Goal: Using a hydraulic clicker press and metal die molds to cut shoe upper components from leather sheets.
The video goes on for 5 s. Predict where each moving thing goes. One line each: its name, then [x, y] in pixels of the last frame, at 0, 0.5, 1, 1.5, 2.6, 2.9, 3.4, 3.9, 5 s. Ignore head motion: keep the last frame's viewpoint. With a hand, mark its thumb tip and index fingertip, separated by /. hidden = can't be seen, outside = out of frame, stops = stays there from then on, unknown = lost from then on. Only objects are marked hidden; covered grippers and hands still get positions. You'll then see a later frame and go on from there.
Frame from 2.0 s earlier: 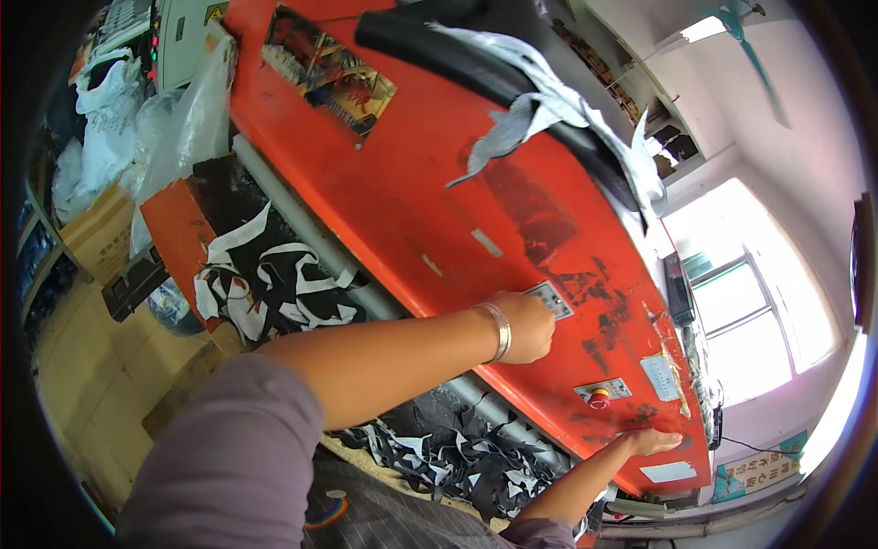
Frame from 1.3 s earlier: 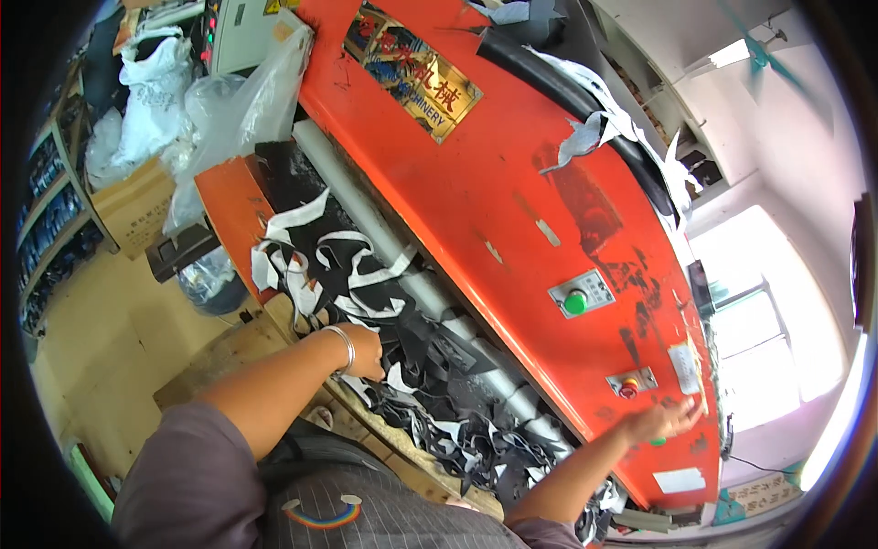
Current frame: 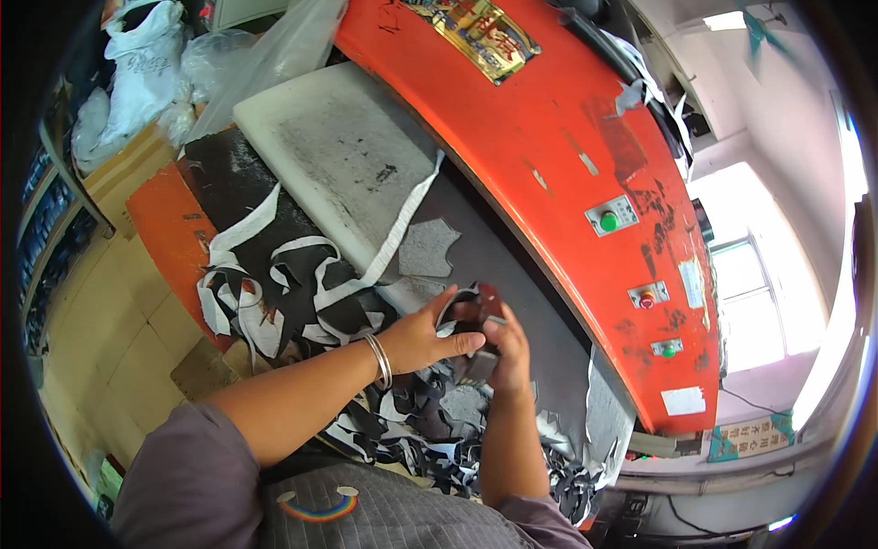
metal cutting die: [473, 327] [496, 276] [490, 278] [487, 262] [475, 268] [474, 271] [476, 267] [477, 267] hidden
cut dark leather piece: [464, 316] [383, 354] stops
left hand: [467, 340]/[452, 295] [387, 311]/[377, 283] [411, 298]/[407, 283] [440, 251]/[458, 220] [432, 250]/[449, 214] [432, 251]/[449, 215] [434, 252]/[451, 215] [435, 251]/[450, 214] [628, 328]/[613, 321]
right hand: [486, 325]/[479, 298] [490, 317]/[493, 299] [508, 302]/[496, 295] [446, 280]/[478, 282] [445, 294]/[485, 278] [446, 300]/[497, 288] [448, 296]/[497, 284] unknown

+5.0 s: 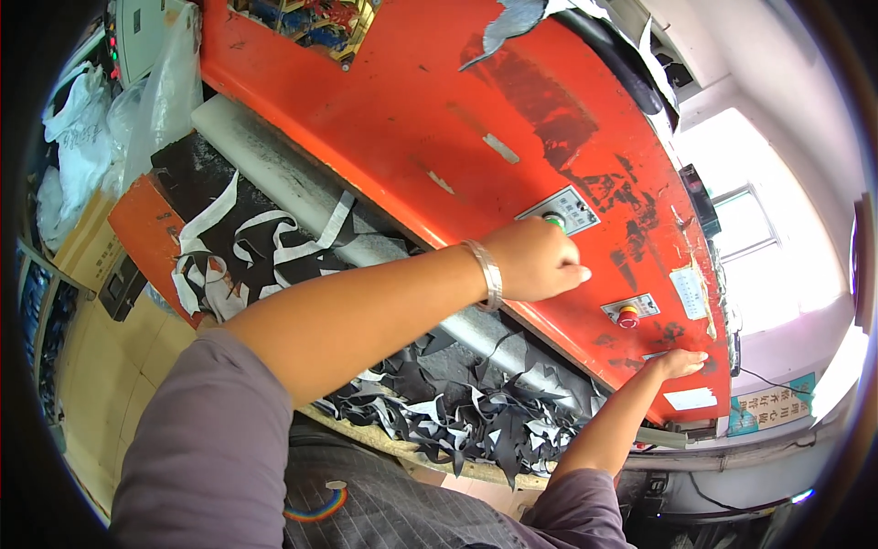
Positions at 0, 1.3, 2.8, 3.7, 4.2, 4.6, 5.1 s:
metal cutting die: hidden [405, 237] [460, 257] [452, 257] [464, 254] stops
sliding press table with white cutting board: [412, 274] [366, 261] [398, 229] stops
cut dark leather piece: hidden hidden [403, 262] [304, 258] stops
left hand: [570, 267]/[556, 261] [332, 397]/[312, 391] [380, 264]/[390, 232] [398, 259]/[416, 231] [425, 250]/[436, 213] [422, 253]/[435, 219] [426, 253]/[441, 213]
right hand: [705, 349]/[702, 357] [452, 243]/[467, 217] [446, 284]/[455, 278] [446, 308]/[488, 282] [454, 297]/[491, 272] [454, 299]/[489, 274] [478, 280]/[501, 252]

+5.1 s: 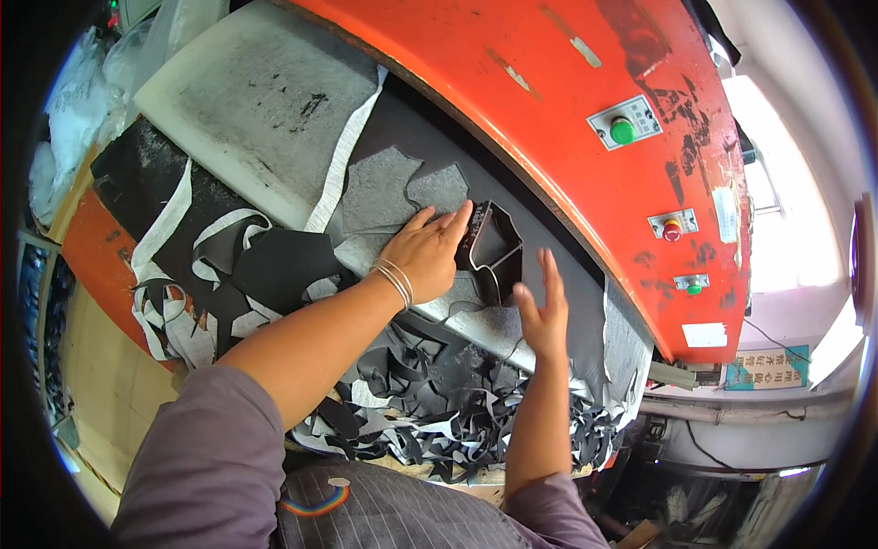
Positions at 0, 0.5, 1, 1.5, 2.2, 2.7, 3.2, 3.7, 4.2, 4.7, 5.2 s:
left hand: [442, 252]/[462, 198] [428, 243]/[438, 179] unknown
right hand: [511, 286]/[540, 250] [497, 231]/[500, 223] [507, 256]/[501, 266] [479, 275]/[516, 255] [462, 282]/[490, 296] [497, 304]/[532, 274] [482, 306]/[526, 282] [472, 299]/[523, 274] stops

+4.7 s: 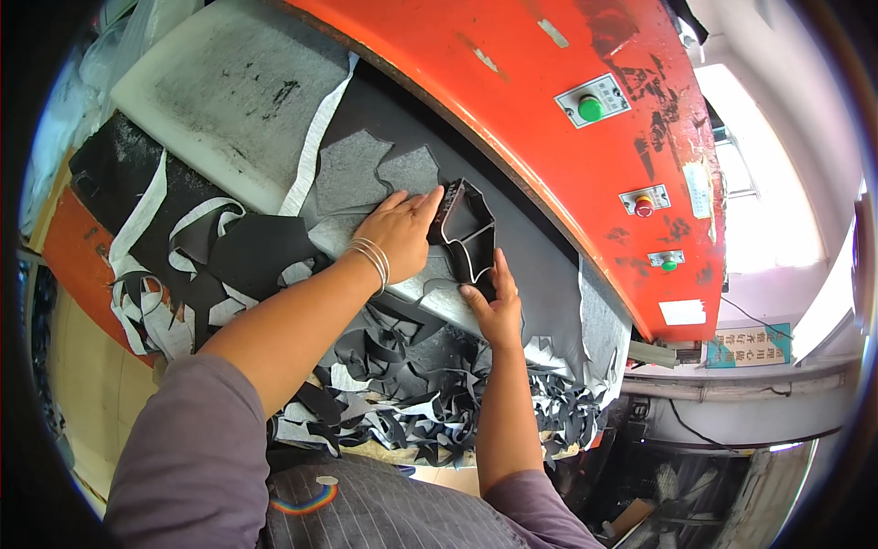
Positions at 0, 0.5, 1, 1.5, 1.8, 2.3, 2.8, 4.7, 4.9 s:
metal cutting die: [465, 231] [474, 227] [503, 239] hidden hidden hidden [493, 291] [547, 289] [548, 284]
sliding press table with white cutting board: [381, 206] [381, 206] [416, 216] [533, 427] [533, 427] [385, 428] [418, 304] [424, 237] [424, 237]
large dark leather sheet: [508, 231] [508, 231] [532, 260] hidden hidden hidden [531, 262] stops
left hand: [417, 233]/[434, 186] [418, 235]/[437, 182] [428, 240]/[446, 188] [643, 309]/[596, 311] [606, 357]/[550, 359] [365, 507]/[342, 494] [395, 428]/[363, 414] [492, 298]/[502, 251] [488, 294]/[506, 247]
right hand: [460, 290]/[499, 253] [457, 290]/[499, 253] [466, 294]/[506, 257] [710, 368]/[710, 365] [704, 375]/[702, 372] [375, 526]/[390, 505] [419, 490]/[423, 457] [519, 327]/[550, 287] [522, 320]/[550, 283]

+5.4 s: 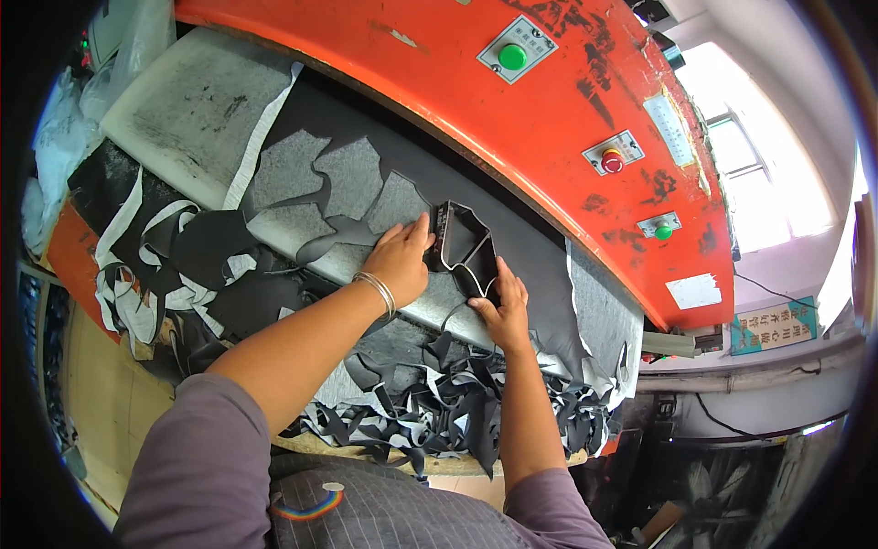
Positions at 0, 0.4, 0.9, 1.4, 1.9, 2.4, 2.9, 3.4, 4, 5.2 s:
metal cutting die: [464, 247] [463, 250] [471, 253] hidden hidden hidden [448, 247] [469, 310] [550, 340] [533, 308]
sliding press table with white cutting board: [377, 226] [377, 226] [383, 235] [400, 274] [400, 274] [401, 276] [413, 251] stops
cut dark leather piece: hidden hidden hidden hidden hidden hidden hidden [454, 304] [413, 373] [380, 375]
left hand: [414, 262]/[420, 212] [414, 267]/[422, 218] [419, 271]/[429, 223] [488, 192]/[481, 182] [437, 422]/[403, 414] [375, 467]/[356, 457] [410, 317]/[401, 308] [450, 387]/[448, 316] [453, 382]/[447, 350] [498, 345]/[508, 334]
right hand: [467, 304]/[499, 262] [469, 305]/[498, 263] [472, 307]/[503, 263] [700, 319]/[712, 310] [608, 395]/[633, 380] [382, 497]/[391, 477] [430, 356]/[445, 311] [462, 350]/[467, 331] [533, 369]/[539, 365] [537, 337]/[555, 304]

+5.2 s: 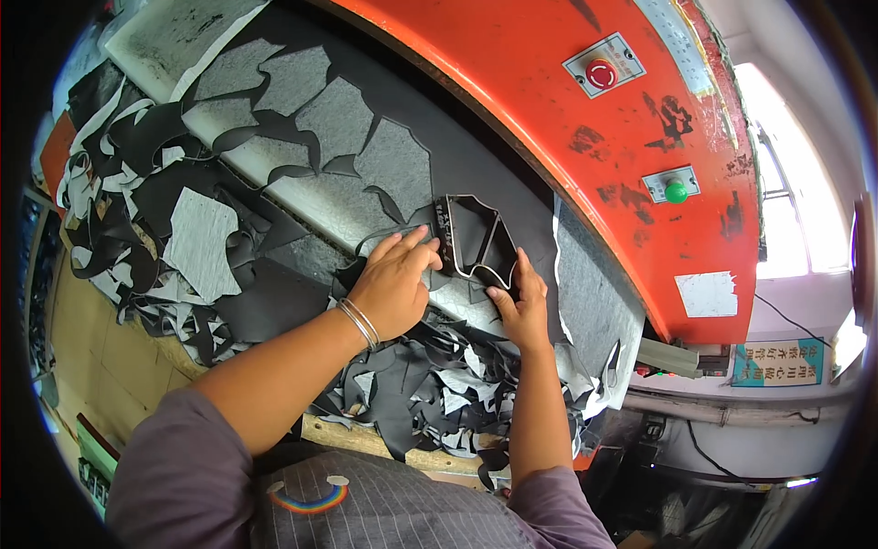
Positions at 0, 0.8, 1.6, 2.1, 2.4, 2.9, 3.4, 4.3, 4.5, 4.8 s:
metal cutting die: [476, 240] [472, 230] [473, 227] [473, 231] [470, 230] [469, 236] [469, 236] [469, 236] [469, 236] [461, 222]
sliding press table with white cutting board: [350, 178] [350, 178] [349, 173] [349, 172] [349, 172] [339, 199] [339, 199] [368, 204] [368, 186] [368, 186]
large dark leather sheet: [466, 165] [466, 165] [481, 212] [477, 209] [475, 210] [490, 248] stops
left hand: [416, 281]/[431, 266] [418, 275]/[434, 255] [414, 271]/[427, 247] [416, 273]/[429, 251] [417, 273]/[431, 251] [407, 242]/[415, 215] outside/[217, 12] [366, 444]/[348, 440] [411, 398]/[397, 397] [445, 239]/[429, 223]
right hand: [488, 293]/[519, 253] [484, 282]/[515, 244] [490, 286]/[524, 240] [486, 284]/[515, 244] [486, 285]/[514, 244] [515, 285]/[552, 253] [761, 350]/[778, 353] [374, 482]/[381, 455] [421, 436]/[431, 395] [460, 273]/[481, 236]

